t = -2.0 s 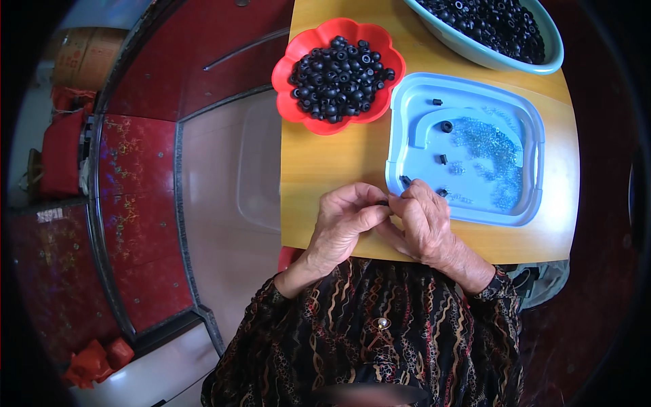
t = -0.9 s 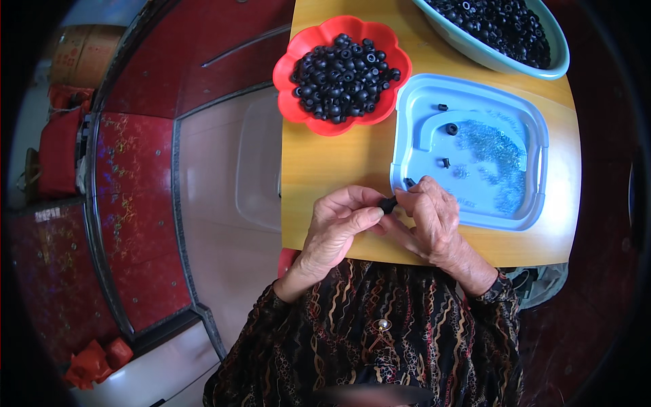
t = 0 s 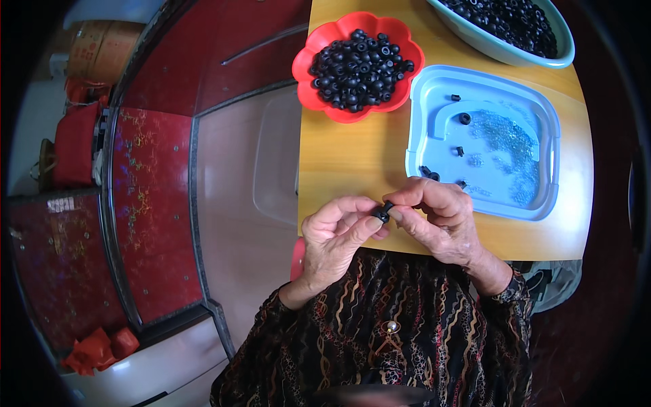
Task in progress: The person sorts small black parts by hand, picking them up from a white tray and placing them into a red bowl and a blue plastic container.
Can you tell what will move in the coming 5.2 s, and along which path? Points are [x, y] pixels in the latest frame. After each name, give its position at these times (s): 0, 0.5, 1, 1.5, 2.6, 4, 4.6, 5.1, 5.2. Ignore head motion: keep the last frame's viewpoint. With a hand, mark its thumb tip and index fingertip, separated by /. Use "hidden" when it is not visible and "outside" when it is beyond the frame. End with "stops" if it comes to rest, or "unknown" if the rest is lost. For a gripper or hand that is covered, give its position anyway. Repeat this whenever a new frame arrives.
left hand: [377, 222]/[377, 202] [381, 228]/[376, 204] [380, 225]/[375, 202] [381, 217]/[372, 201] [378, 221]/[369, 206] [375, 201]/[379, 196] stops
right hand: [400, 208]/[399, 203] [405, 203]/[402, 200] [401, 208]/[403, 198] [396, 208]/[399, 195] [393, 208]/[403, 208] [386, 216]/[397, 196] stops

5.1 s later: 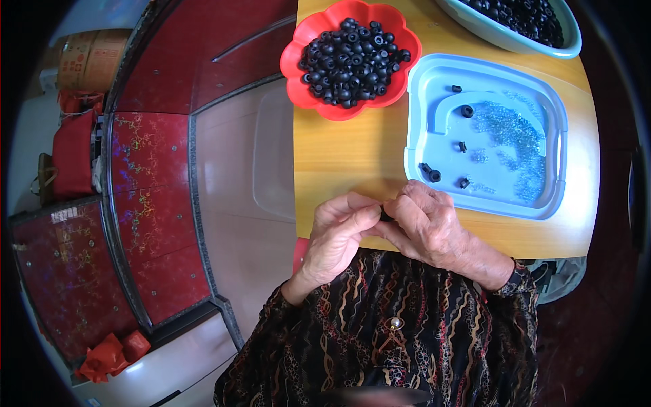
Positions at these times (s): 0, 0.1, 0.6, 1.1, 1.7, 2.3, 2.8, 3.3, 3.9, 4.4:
black round plastic cap: [434, 176] [434, 176] [434, 176] [431, 177] [407, 195] [381, 213] [380, 210] [376, 210] [392, 201] [392, 204]
left hand: [372, 206]/[383, 201] [372, 210]/[382, 204] [322, 102]/[323, 95] [353, 143]/[364, 141] [404, 222]/[412, 213] [383, 213]/[385, 202] [383, 211]/[385, 201] [382, 210]/[382, 189] [387, 200]/[395, 181] [385, 201]/[395, 182]
right hand: [388, 219]/[399, 211] [385, 220]/[398, 212] [487, 163]/[489, 159] [445, 175]/[441, 162] [414, 232]/[413, 213] [502, 148]/[502, 137] [493, 152]/[492, 147] [463, 170]/[466, 161] [431, 206]/[432, 199] [417, 207]/[421, 203]

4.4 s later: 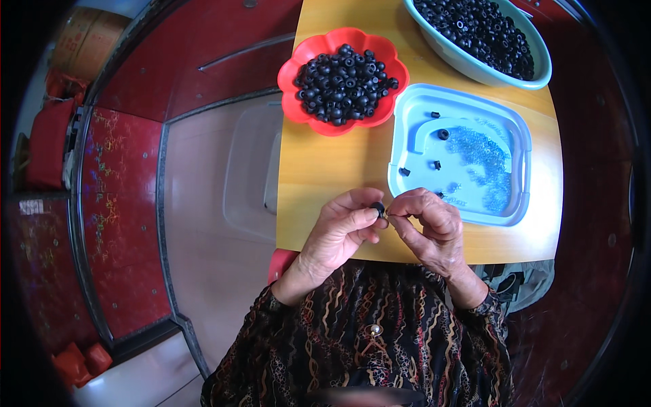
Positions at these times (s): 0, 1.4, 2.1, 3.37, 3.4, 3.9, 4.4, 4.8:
black round plastic cap: [378, 210] [381, 233] [364, 225] [376, 230] [376, 230] [375, 227] [372, 226] [369, 227]
small black plastic insert: [404, 171] [404, 171] [409, 165] [392, 221] [392, 221] [385, 222] [383, 220] [378, 220]
left hand: [369, 209]/[378, 192] [372, 225]/[385, 216] [358, 222]/[368, 212] [369, 236]/[371, 220] [370, 237]/[371, 221] [372, 233]/[371, 218] [374, 233]/[367, 218] [370, 234]/[363, 219]
right hand: [399, 215]/[403, 210] [385, 239]/[394, 226] [422, 170]/[415, 161] [398, 226]/[397, 209] [397, 226]/[397, 208] [391, 225]/[390, 210] [392, 224]/[393, 212] [388, 223]/[390, 217]

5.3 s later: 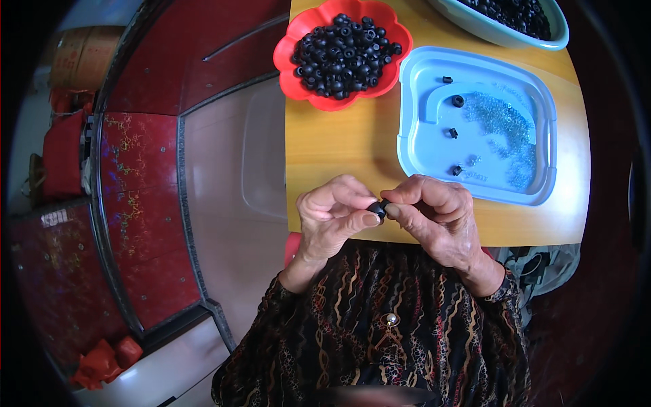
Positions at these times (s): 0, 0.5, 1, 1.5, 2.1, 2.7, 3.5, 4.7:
black round plastic cap: [375, 211] [374, 214] [379, 194] [387, 196] [386, 202] hidden hidden hidden
small black plastic insert: [384, 203] [381, 206] [385, 190] [393, 195] hidden hidden hidden hidden
black round plastic cap: [458, 101] [458, 101] [458, 101] [458, 101] [458, 101] [458, 101] [455, 104] [390, 196]
left hand: [379, 216]/[371, 202] [377, 220]/[368, 205] [373, 194]/[371, 186] [374, 190]/[379, 186] [373, 196]/[377, 193] [329, 104]/[328, 99] [389, 161]/[395, 152] [382, 197]/[390, 183]
right hand: [396, 204]/[394, 202] [392, 207]/[390, 208] [389, 207]/[390, 184] [391, 206]/[394, 177] [387, 212]/[393, 192] [480, 175]/[485, 164] [467, 110]/[469, 105] [487, 165]/[488, 160]

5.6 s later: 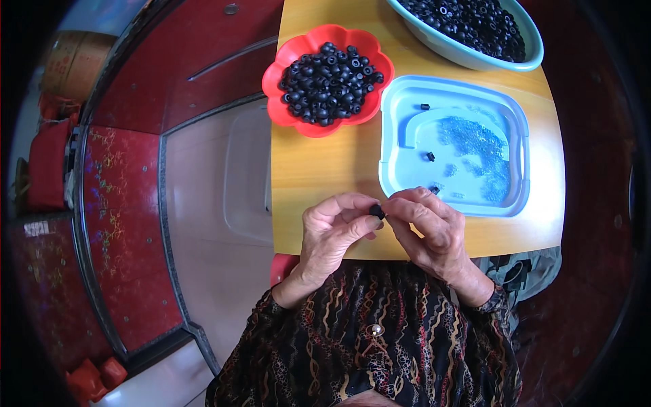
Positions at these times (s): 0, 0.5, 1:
black round plastic cap: [376, 212] [376, 216] [372, 228]
left hand: [375, 218]/[375, 199] [371, 221]/[375, 204] [366, 231]/[371, 219]
right hand: [398, 215]/[391, 203] [388, 227]/[388, 209] [450, 196]/[448, 188]

